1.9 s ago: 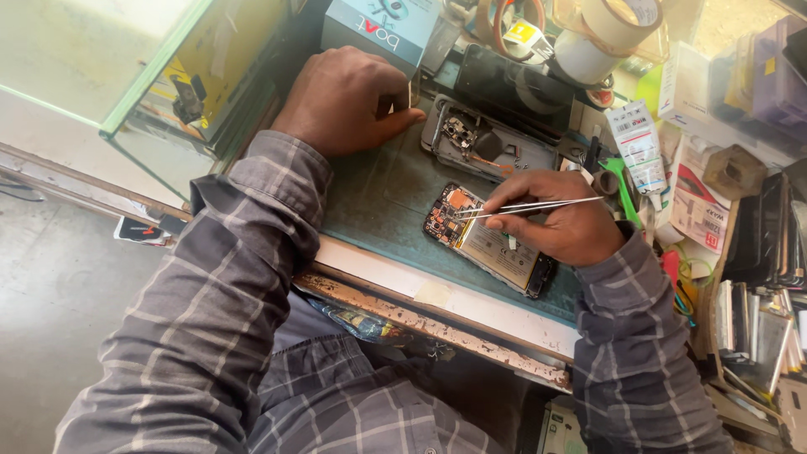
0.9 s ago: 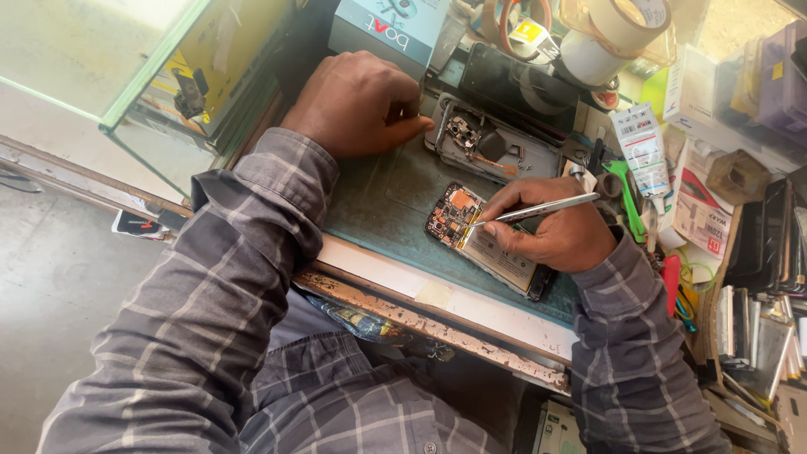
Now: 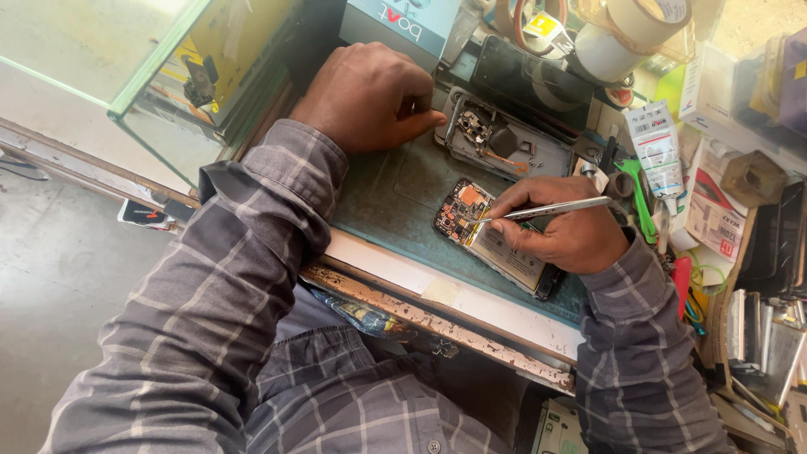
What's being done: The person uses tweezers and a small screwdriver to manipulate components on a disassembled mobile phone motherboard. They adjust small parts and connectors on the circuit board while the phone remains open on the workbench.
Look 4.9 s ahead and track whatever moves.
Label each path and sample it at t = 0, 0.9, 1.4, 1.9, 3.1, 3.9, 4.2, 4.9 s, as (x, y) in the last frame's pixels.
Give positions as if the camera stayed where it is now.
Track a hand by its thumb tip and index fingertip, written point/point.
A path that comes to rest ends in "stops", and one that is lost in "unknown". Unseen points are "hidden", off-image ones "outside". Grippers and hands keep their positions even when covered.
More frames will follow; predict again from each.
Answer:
silver metal tweezers: (545, 211) (544, 210) (544, 211) (544, 212) (543, 214) (514, 220) (518, 219) (527, 222)
left hand: (439, 114)/(413, 110) (437, 116)/(409, 111) (437, 115)/(407, 111) (438, 116)/(406, 111) (440, 121)/(409, 111) (481, 123)/(454, 112) (486, 118)/(459, 110) (473, 173)/(461, 150)
right hand: (497, 227)/(498, 215) (499, 227)/(499, 215) (497, 229)/(498, 218) (498, 229)/(498, 218) (496, 231)/(497, 219) (477, 236)/(477, 224) (481, 233)/(481, 221) (488, 239)/(491, 226)

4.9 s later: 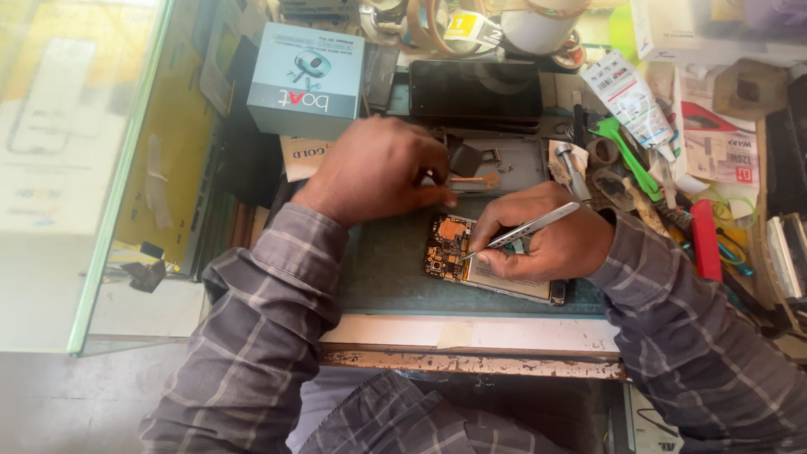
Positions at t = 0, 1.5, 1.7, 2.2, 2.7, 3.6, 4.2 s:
left hand: (450, 199)/(430, 179) (416, 149)/(398, 147) stops

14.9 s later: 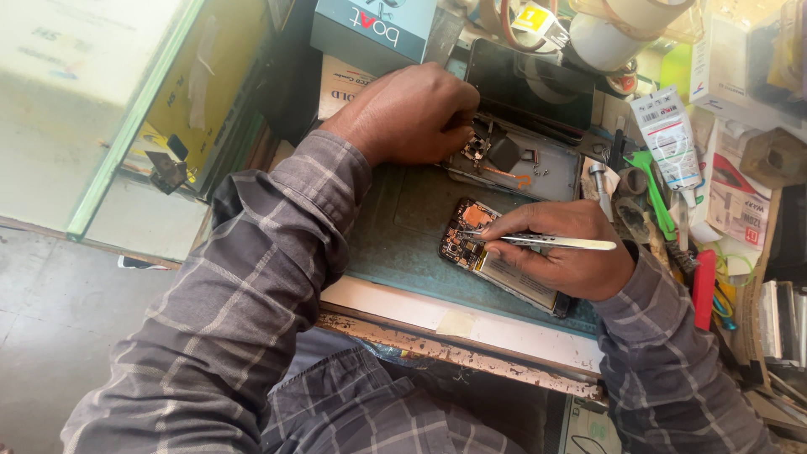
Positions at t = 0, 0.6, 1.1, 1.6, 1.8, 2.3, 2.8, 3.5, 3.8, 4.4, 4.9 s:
right hand: (495, 251)/(494, 233) (494, 253)/(491, 234) (496, 250)/(492, 231) (498, 251)/(495, 232) (497, 251)/(495, 233) (500, 249)/(498, 231) (503, 251)/(501, 236) (504, 251)/(503, 237) (505, 254)/(505, 239) (499, 267)/(499, 251) (502, 269)/(501, 253)

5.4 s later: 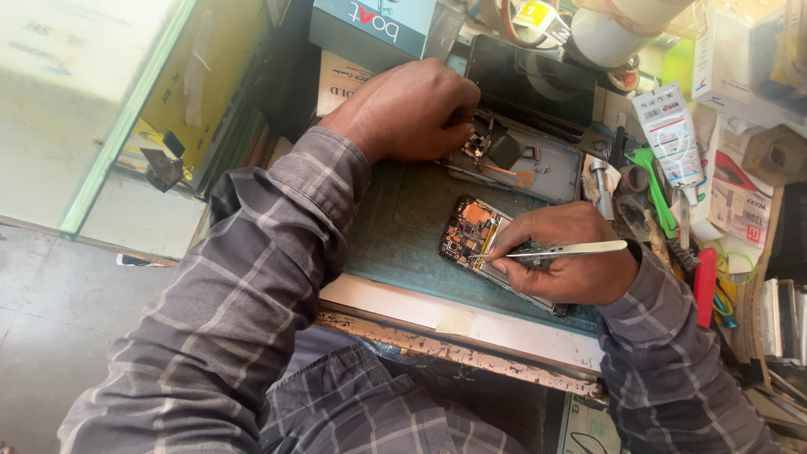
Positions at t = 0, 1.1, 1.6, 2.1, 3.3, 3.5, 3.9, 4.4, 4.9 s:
silver metal tweezers: (551, 251) (550, 248) (553, 246) (553, 245) (553, 244) (552, 246) (552, 244) (559, 231) (559, 233)
right hand: (502, 269)/(501, 253) (500, 264)/(500, 250) (501, 262)/(504, 247) (501, 261)/(503, 246) (501, 260)/(504, 244) (500, 262)/(503, 247) (500, 261)/(504, 244) (506, 244)/(511, 231) (506, 245)/(510, 232)

